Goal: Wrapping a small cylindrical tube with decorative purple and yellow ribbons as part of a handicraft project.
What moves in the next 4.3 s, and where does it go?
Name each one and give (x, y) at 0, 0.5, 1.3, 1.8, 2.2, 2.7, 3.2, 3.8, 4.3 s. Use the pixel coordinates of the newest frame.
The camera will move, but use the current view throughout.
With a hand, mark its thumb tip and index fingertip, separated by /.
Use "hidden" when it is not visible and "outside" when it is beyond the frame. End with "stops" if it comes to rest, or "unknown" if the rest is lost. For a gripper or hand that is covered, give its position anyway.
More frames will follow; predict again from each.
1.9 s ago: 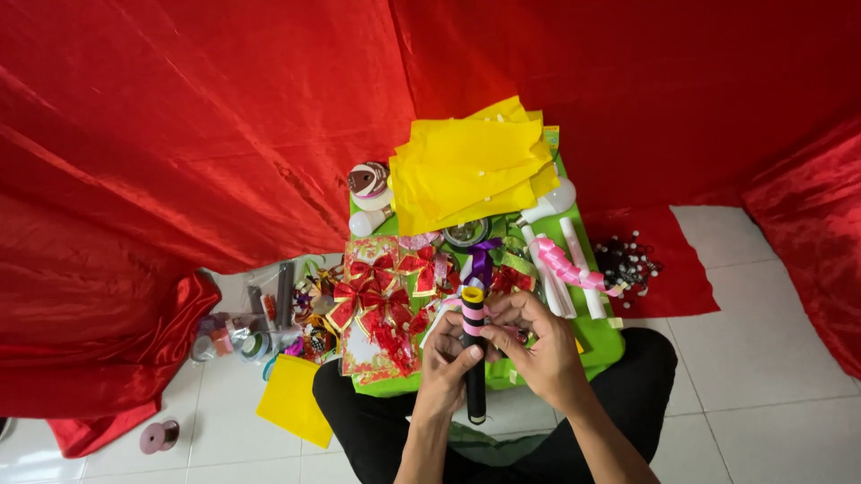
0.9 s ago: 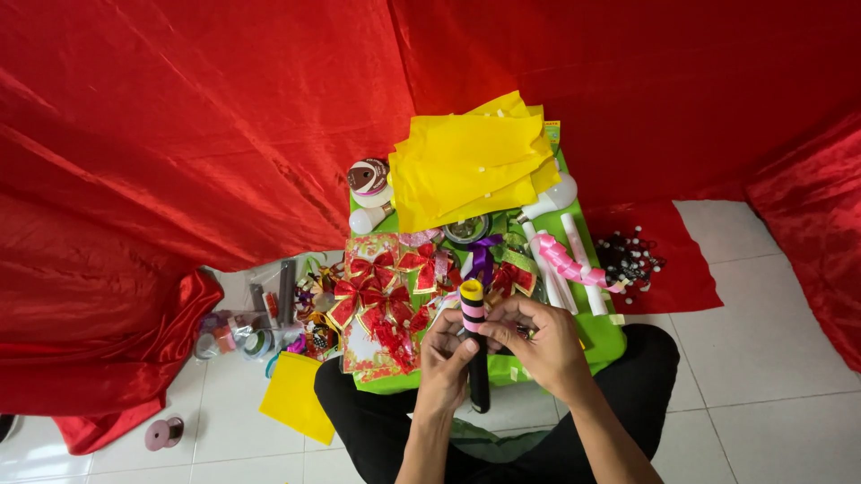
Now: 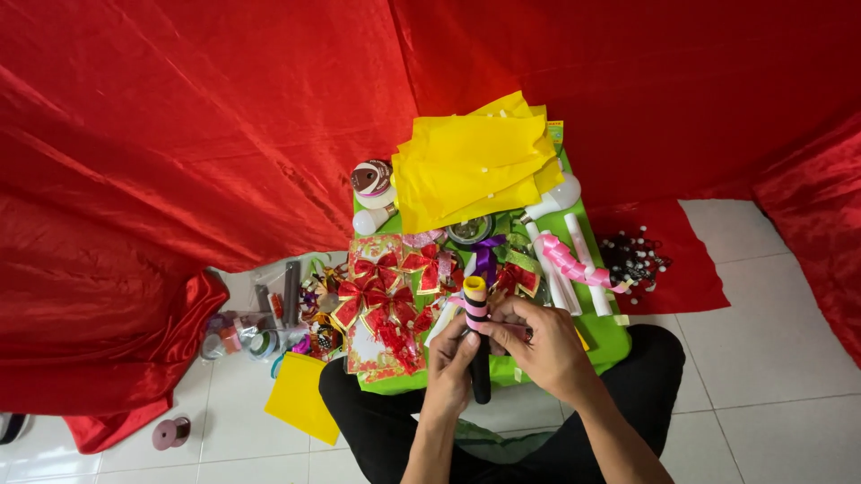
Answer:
left hand: (479, 337)/(487, 314) (485, 345)/(475, 316) (484, 345)/(479, 321) (489, 346)/(488, 313) (490, 349)/(480, 318) (478, 336)/(485, 315) (495, 348)/(484, 313) (487, 339)/(481, 314) (485, 334)/(491, 312)

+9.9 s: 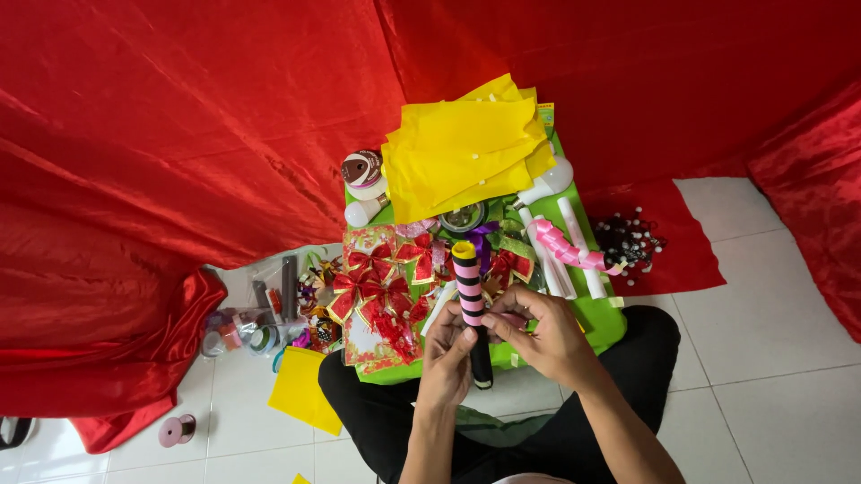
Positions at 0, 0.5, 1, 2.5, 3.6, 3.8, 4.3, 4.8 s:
left hand: (475, 331)/(475, 310) (477, 335)/(476, 301) (485, 334)/(471, 311) (492, 343)/(479, 310) (487, 335)/(472, 305) (485, 336)/(473, 303) (489, 337)/(476, 298) (485, 330)/(472, 296)

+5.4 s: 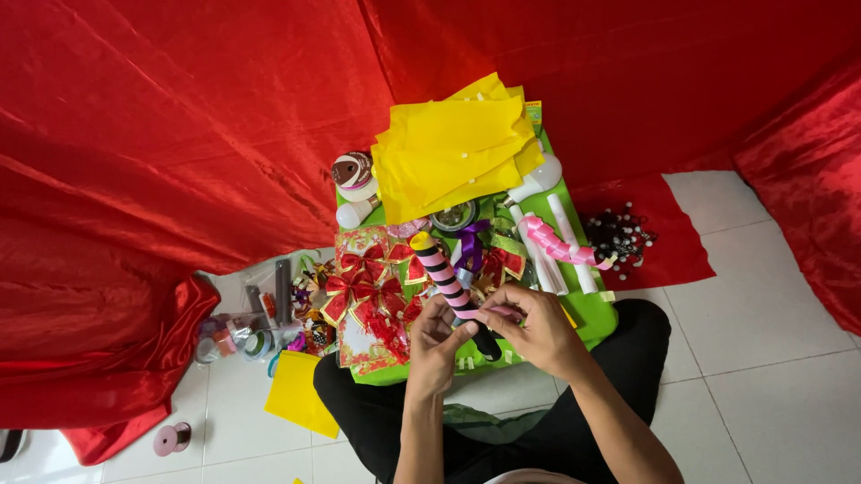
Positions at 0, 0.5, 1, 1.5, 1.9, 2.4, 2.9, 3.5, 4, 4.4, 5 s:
black tube wrapped with pink ribbon: (456, 297) (455, 295) (452, 301) (451, 312) (452, 304) (451, 313) (457, 310) (457, 315) (454, 305) (451, 313) (455, 316)
left hand: (482, 325)/(467, 294) (472, 324)/(467, 289) (471, 312)/(458, 293) (462, 326)/(462, 306) (474, 321)/(457, 290) (467, 330)/(463, 304) (462, 315)/(459, 293) (461, 315)/(459, 300) (462, 307)/(463, 289) (470, 330)/(469, 317) (460, 343)/(461, 331)
right hand: (479, 314)/(482, 319) (477, 314)/(480, 312) (476, 320)/(479, 318) (485, 325)/(489, 326) (479, 321)/(484, 318) (485, 335)/(491, 335) (484, 326)/(491, 323) (483, 326)/(490, 329) (484, 323)/(490, 320) (488, 329)/(490, 323) (489, 328)/(497, 327)

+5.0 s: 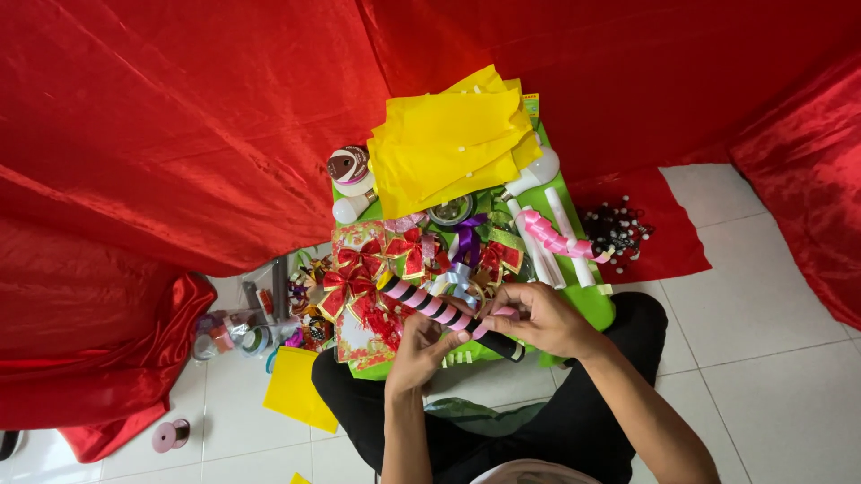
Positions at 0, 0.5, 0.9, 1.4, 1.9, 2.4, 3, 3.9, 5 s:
left hand: (456, 342)/(457, 330) (466, 341)/(468, 326) (468, 326)/(462, 296) (470, 336)/(464, 313) (473, 330)/(467, 307) (473, 337)/(472, 324) (477, 337)/(471, 311) (472, 340)/(471, 313) (470, 337)/(472, 328)

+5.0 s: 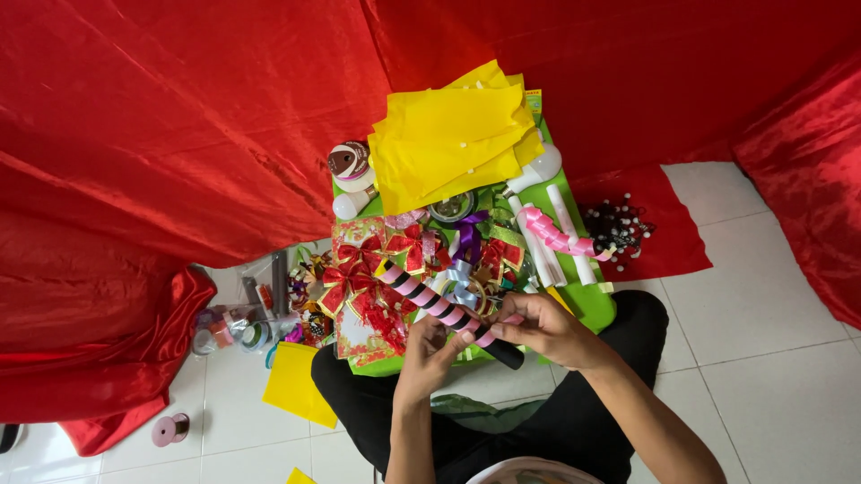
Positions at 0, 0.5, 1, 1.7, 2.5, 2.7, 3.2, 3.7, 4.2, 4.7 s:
black tube wrapped with pink ribbon: (449, 315) (443, 311) (440, 326) (442, 324) (440, 322) (439, 325) (442, 320) (441, 307) (436, 316) (420, 299)
left hand: (472, 335)/(474, 326) (480, 334)/(471, 319) (478, 350)/(474, 335) (486, 339)/(479, 322) (484, 334)/(476, 327) (486, 338)/(474, 319) (484, 337)/(474, 327) (487, 335)/(477, 312) (478, 341)/(477, 326) (468, 318)/(461, 305)
right hand: (494, 332)/(503, 334) (490, 335)/(498, 327) (496, 346)/(498, 337) (496, 342)/(500, 331) (493, 333)/(499, 327) (495, 334)/(499, 326) (496, 334)/(498, 326) (482, 325)/(485, 306) (484, 322)/(485, 303) (521, 347)/(516, 342)

